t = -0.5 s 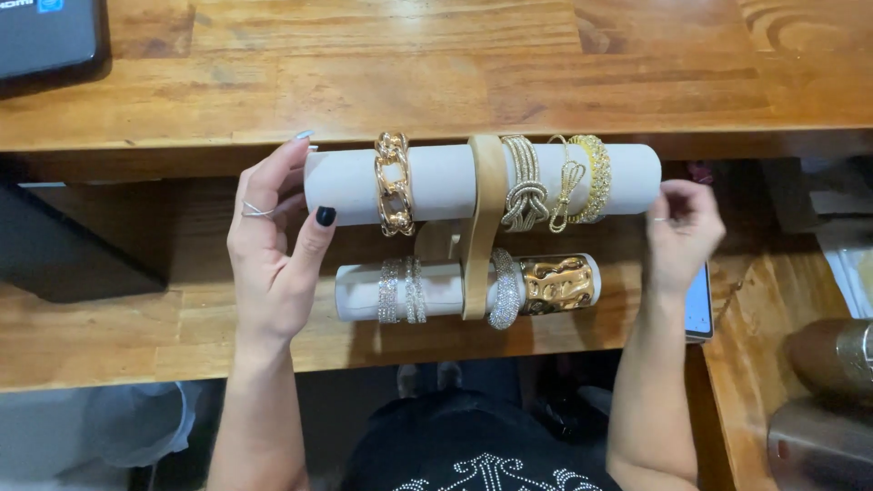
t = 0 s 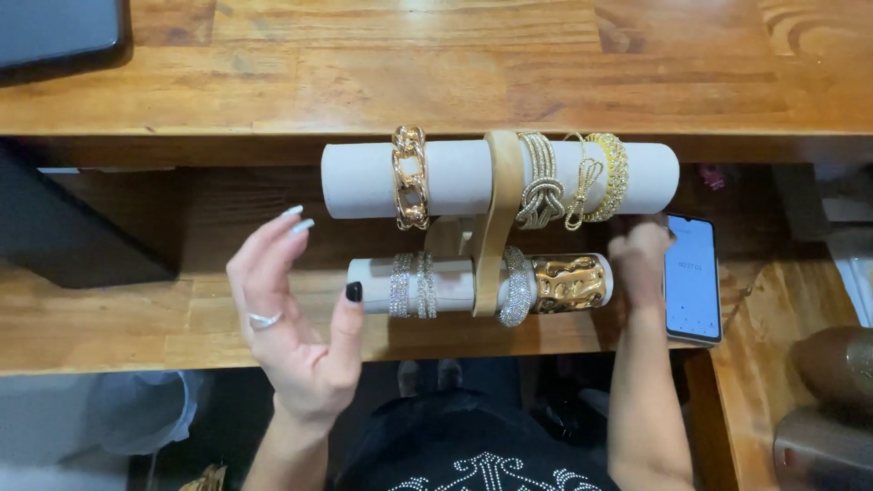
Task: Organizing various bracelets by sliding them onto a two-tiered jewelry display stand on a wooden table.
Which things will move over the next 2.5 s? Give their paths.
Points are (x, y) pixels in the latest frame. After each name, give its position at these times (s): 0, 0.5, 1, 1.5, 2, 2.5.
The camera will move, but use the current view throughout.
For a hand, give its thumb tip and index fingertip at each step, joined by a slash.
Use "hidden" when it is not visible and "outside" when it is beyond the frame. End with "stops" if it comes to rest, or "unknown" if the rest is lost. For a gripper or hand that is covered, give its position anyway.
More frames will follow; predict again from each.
silver rhinestone bangle: hidden (527, 398) (343, 329) (335, 198) (338, 187) (348, 187)
left hand: (348, 289)/(302, 234) (531, 456)/(512, 381) (407, 374)/(308, 306) (367, 264)/(320, 139) (373, 247)/(331, 136) (377, 227)/(346, 151)
right hand: (624, 246)/(634, 247) (573, 450)/(556, 414) (582, 364)/(619, 308) (602, 218)/(618, 158) (606, 216)/(614, 154) (591, 221)/(617, 147)

